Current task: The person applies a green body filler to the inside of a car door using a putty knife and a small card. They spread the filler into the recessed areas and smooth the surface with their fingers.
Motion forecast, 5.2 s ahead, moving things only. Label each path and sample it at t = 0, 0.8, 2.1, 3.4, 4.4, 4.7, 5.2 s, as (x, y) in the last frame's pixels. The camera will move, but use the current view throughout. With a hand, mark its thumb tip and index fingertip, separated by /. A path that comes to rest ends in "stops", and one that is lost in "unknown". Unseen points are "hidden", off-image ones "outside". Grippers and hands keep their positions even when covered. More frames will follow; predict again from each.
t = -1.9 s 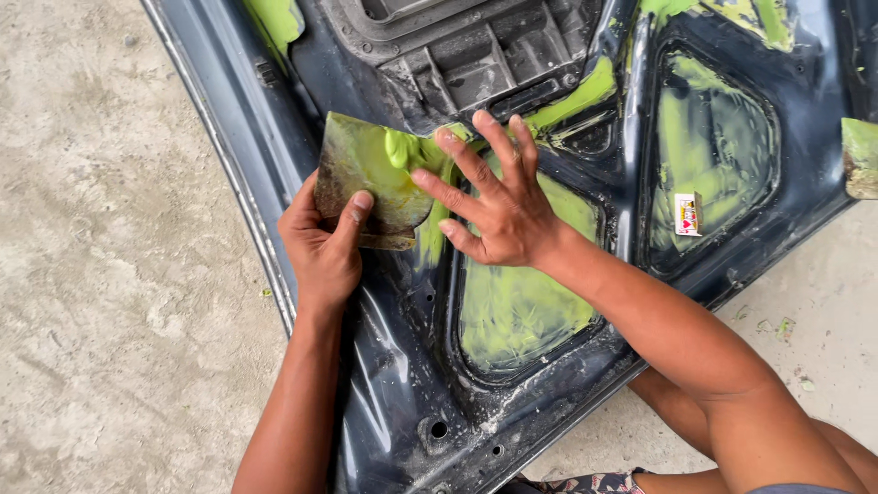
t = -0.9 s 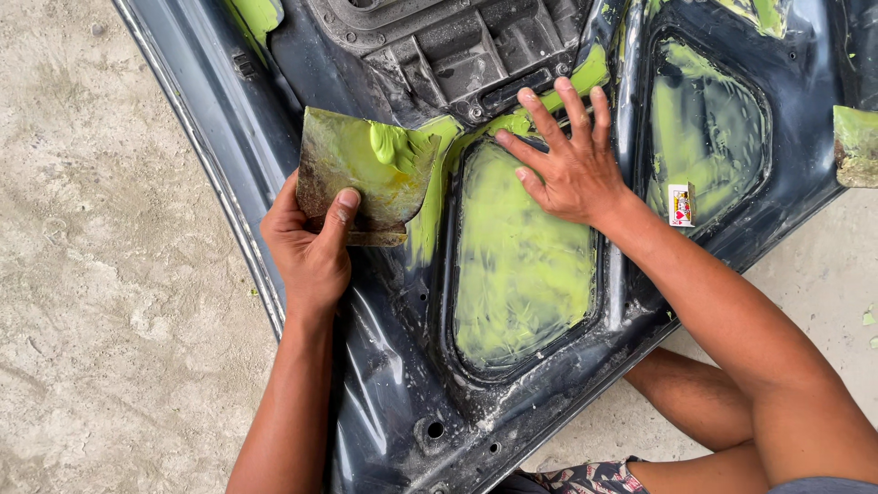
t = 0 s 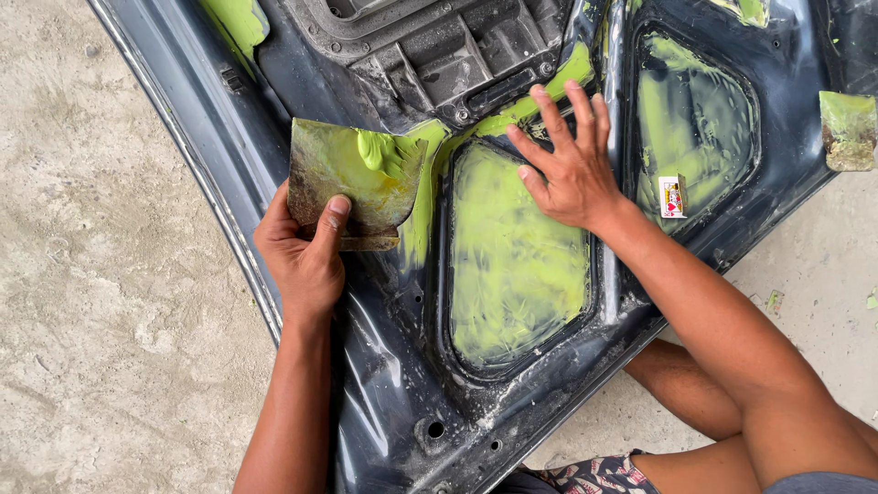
metal putty scraper with a blob of green filler: (354, 181) (357, 181) (331, 188) (333, 192) (337, 195) stops
left hand: (338, 197)/(330, 193) (342, 196)/(330, 183) (321, 209)/(307, 181) (325, 210)/(317, 191) (328, 213)/(317, 189) stops
right hand: (521, 171)/(507, 126) (480, 172)/(489, 130) (502, 177)/(452, 149) (498, 175)/(450, 150) (486, 148)/(442, 157) (487, 145)/(443, 156) (498, 142)/(452, 155)

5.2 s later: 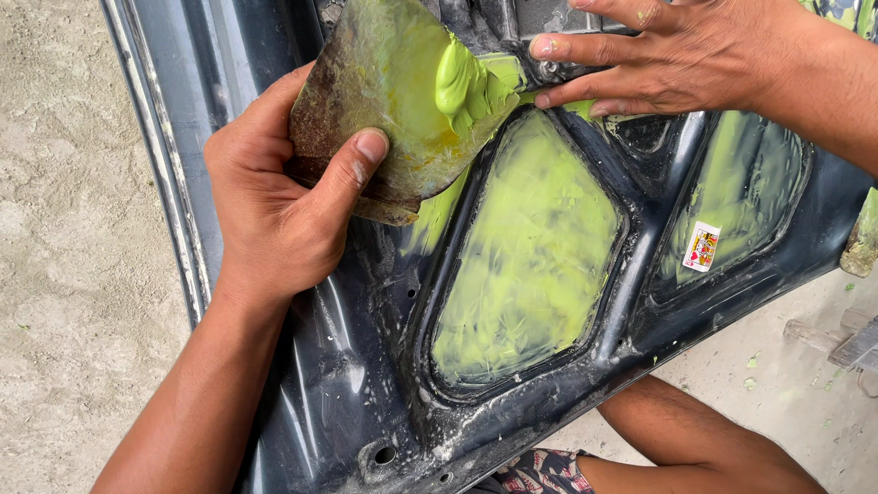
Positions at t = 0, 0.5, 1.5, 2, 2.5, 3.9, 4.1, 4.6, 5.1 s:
metal putty scraper with a blob of green filler: (394, 106) (394, 107) (397, 104) (395, 102) (400, 96) (564, 243) (561, 233) (438, 91) (420, 71)
left hand: (374, 132)/(359, 79) (376, 133)/(359, 81) (377, 129)/(360, 87) (379, 126)/(362, 98) (377, 122)/(360, 59) (535, 250)/(544, 179) (527, 232)/(528, 173) (401, 115)/(369, 57) (394, 84)/(361, 33)
right hand: (597, 110)/(536, 103) (610, 109)/(549, 102) (633, 118)/(569, 106) (641, 130)/(587, 116) (692, 176)/(662, 103) outside/(791, 404) (693, 484)/(751, 353) (576, 220)/(627, 170) (523, 135)/(575, 89)

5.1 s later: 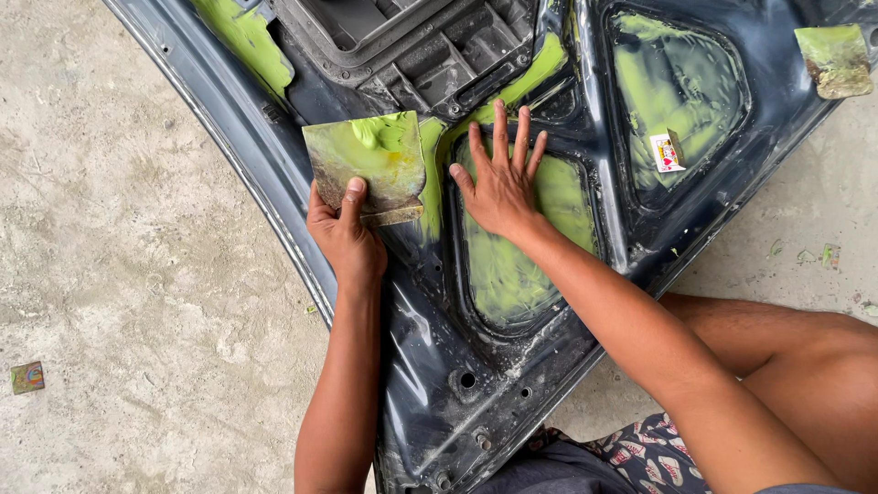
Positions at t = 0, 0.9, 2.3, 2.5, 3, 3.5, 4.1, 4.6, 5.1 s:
metal putty scraper with a blob of green filler: (366, 166) (374, 168) (375, 167) (374, 168) (376, 168) (377, 169) (378, 170) (384, 171) (367, 164)
left hand: (358, 176)/(338, 166) (361, 179)/(345, 164) (364, 180)/(350, 162) (363, 180)/(350, 163) (364, 180)/(350, 163) (365, 181)/(352, 163) (368, 178)/(354, 167) (374, 178)/(357, 167) (361, 177)/(340, 168)
right hand: (453, 166)/(472, 128) (453, 167)/(464, 131) (498, 159)/(503, 117) (507, 149)/(509, 115) (492, 147)/(502, 99) (471, 152)/(475, 113) (460, 170)/(457, 140) (460, 187)/(449, 140) (465, 187)/(438, 160)

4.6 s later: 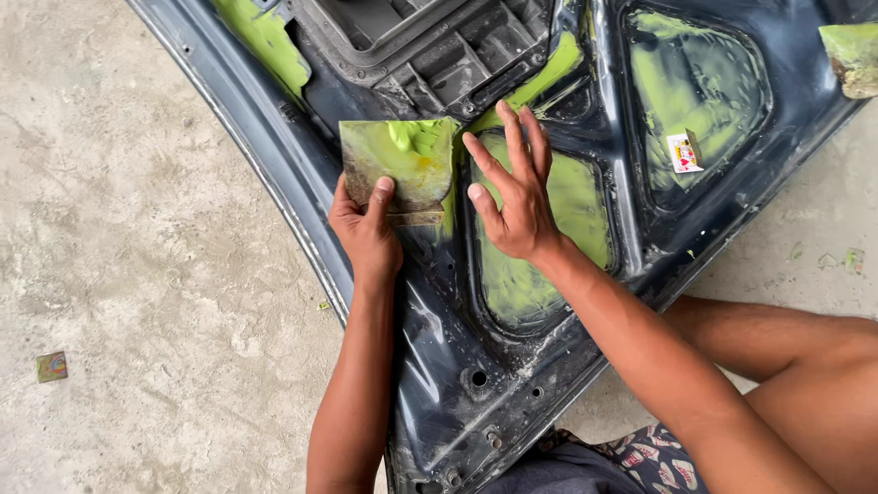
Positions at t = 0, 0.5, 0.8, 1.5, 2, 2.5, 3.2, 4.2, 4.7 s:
metal putty scraper with a blob of green filler: (398, 169) (381, 162) (371, 160) (378, 159) (395, 163) (377, 159) (382, 161) stops
left hand: (388, 175)/(371, 165) (375, 175)/(355, 165) (362, 178)/(336, 168) (371, 175)/(347, 163) (387, 176)/(374, 162) (370, 176)/(341, 165) (378, 174)/(351, 160) stops
right hand: (473, 185)/(462, 138) (478, 185)/(451, 158) (488, 177)/(474, 150) (476, 209)/(458, 175) (421, 191)/(417, 135) (491, 167)/(480, 136) (475, 165)/(478, 132) (480, 174)/(468, 147) (495, 175)/(467, 149)

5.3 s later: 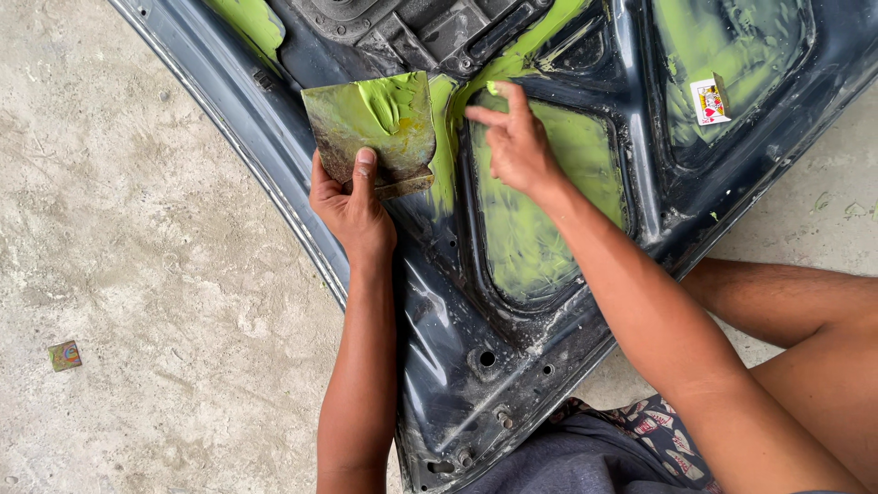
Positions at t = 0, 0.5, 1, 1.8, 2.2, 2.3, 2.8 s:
right hand: (492, 127)/(496, 84) (500, 131)/(499, 88) (514, 139)/(512, 91) (487, 142)/(476, 92) (472, 141)/(462, 100) (466, 145)/(456, 106) (471, 140)/(456, 104)

